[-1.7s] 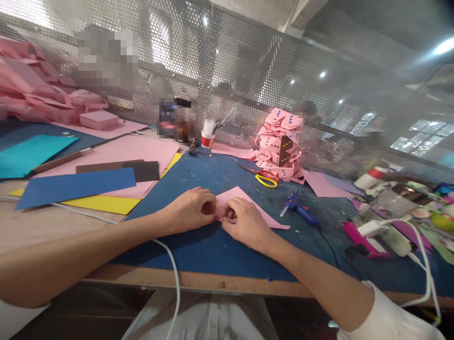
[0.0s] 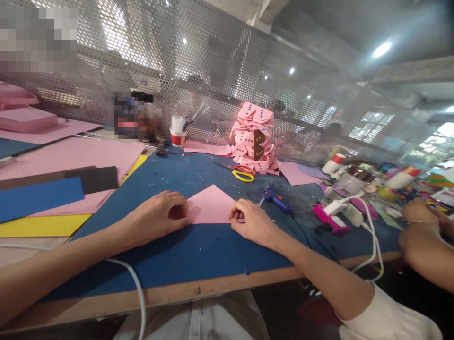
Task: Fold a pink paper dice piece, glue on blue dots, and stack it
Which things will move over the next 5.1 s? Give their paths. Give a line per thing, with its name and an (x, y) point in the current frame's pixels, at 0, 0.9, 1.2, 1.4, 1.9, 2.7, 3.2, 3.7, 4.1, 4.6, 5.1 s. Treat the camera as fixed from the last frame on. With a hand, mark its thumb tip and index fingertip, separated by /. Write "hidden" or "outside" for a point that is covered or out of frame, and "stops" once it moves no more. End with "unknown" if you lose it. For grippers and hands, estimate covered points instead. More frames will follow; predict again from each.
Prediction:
left hand: (191, 217)/(183, 218) (192, 217)/(183, 217) (192, 217)/(183, 218) (192, 218)/(182, 218) (193, 217)/(183, 218) (189, 219)/(196, 226) (185, 218)/(190, 223) (191, 219)/(185, 221) stops
right hand: (237, 221)/(232, 221) (251, 221)/(245, 221) (256, 221)/(250, 220) (257, 220)/(252, 221) (262, 221)/(257, 220) (264, 221)/(258, 221) (263, 221)/(258, 220) (264, 220)/(259, 220) (222, 218)/(221, 222) (200, 219)/(203, 221) (199, 218)/(203, 220)

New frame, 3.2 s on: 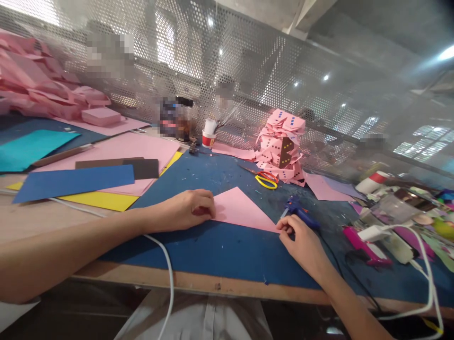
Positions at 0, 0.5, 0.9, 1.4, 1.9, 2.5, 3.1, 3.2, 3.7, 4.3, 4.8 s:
left hand: (211, 214)/(214, 219) (216, 215)/(210, 217) (213, 215)/(210, 216) (212, 215)/(210, 216) (211, 214)/(209, 213) (205, 214)/(210, 215) (197, 213)/(209, 213) (197, 213)/(208, 213) (188, 209)/(203, 208) (184, 210)/(199, 210) (184, 210)/(198, 212)
right hand: (285, 232)/(280, 230) (286, 231)/(280, 230) (246, 220)/(245, 224) (223, 218)/(226, 219) (222, 216)/(226, 219) (222, 217)/(227, 219) (223, 217)/(226, 220) (223, 217)/(226, 219) (223, 218)/(224, 220) (228, 219)/(225, 219) (232, 221)/(226, 219)

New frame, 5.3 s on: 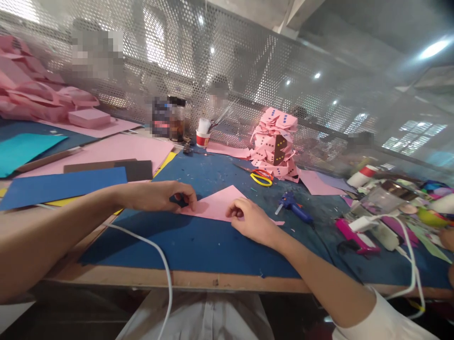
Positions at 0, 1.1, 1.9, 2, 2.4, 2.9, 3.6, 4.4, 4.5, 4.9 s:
left hand: (181, 210)/(192, 210) (183, 202)/(193, 209) (201, 210)/(201, 216) (201, 210)/(200, 216) (199, 215)/(199, 220) (202, 214)/(198, 219) (205, 212)/(198, 216) (204, 212)/(198, 215) (203, 212)/(198, 214) (196, 214)/(193, 214)
right hand: (238, 220)/(230, 218) (245, 226)/(245, 223) (242, 224)/(241, 224) (242, 223)/(241, 225) (242, 223)/(241, 225) (241, 223)/(241, 225) (242, 222)/(247, 225) (243, 220)/(251, 225) stops

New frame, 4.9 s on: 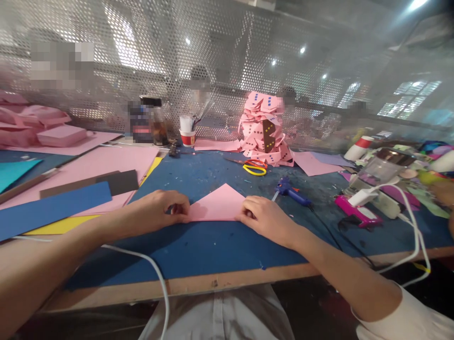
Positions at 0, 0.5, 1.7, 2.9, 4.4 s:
left hand: (188, 218)/(185, 218) (183, 215)/(179, 217) (181, 214)/(167, 216) (212, 217)/(207, 220) (214, 217)/(207, 218)
right hand: (237, 216)/(246, 220) (237, 216)/(246, 220) (238, 216)/(247, 221) (238, 217)/(246, 219) (257, 216)/(264, 219)

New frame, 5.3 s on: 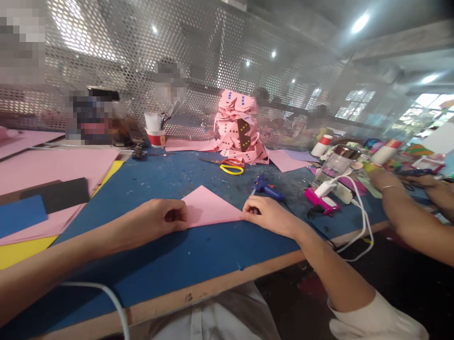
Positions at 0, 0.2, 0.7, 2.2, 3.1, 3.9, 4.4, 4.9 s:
left hand: (189, 224)/(181, 226) (188, 224)/(181, 226) (187, 223)/(181, 226) (186, 224)/(181, 226) (187, 224)/(187, 227) (183, 223)/(187, 230) (182, 222)/(187, 230) (185, 221)/(191, 230)
right hand: (240, 216)/(247, 219) (241, 215)/(247, 219) (243, 214)/(250, 218) (249, 214)/(255, 216) (250, 214)/(255, 216) (252, 214)/(255, 217) (256, 215)/(254, 215) (259, 215)/(254, 214)

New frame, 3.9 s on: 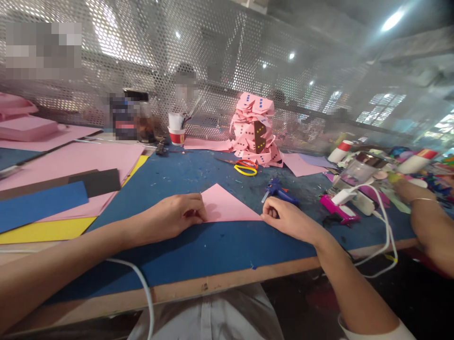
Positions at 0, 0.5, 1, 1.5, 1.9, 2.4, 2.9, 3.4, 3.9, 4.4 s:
right hand: (265, 215)/(268, 218) (269, 217)/(267, 217) (272, 217)/(267, 216) (239, 202)/(236, 207) (217, 216)/(220, 218) (218, 218)/(220, 217) (220, 219)/(222, 219) (227, 218)/(227, 218) (240, 218)/(240, 217) (253, 218)/(251, 217)

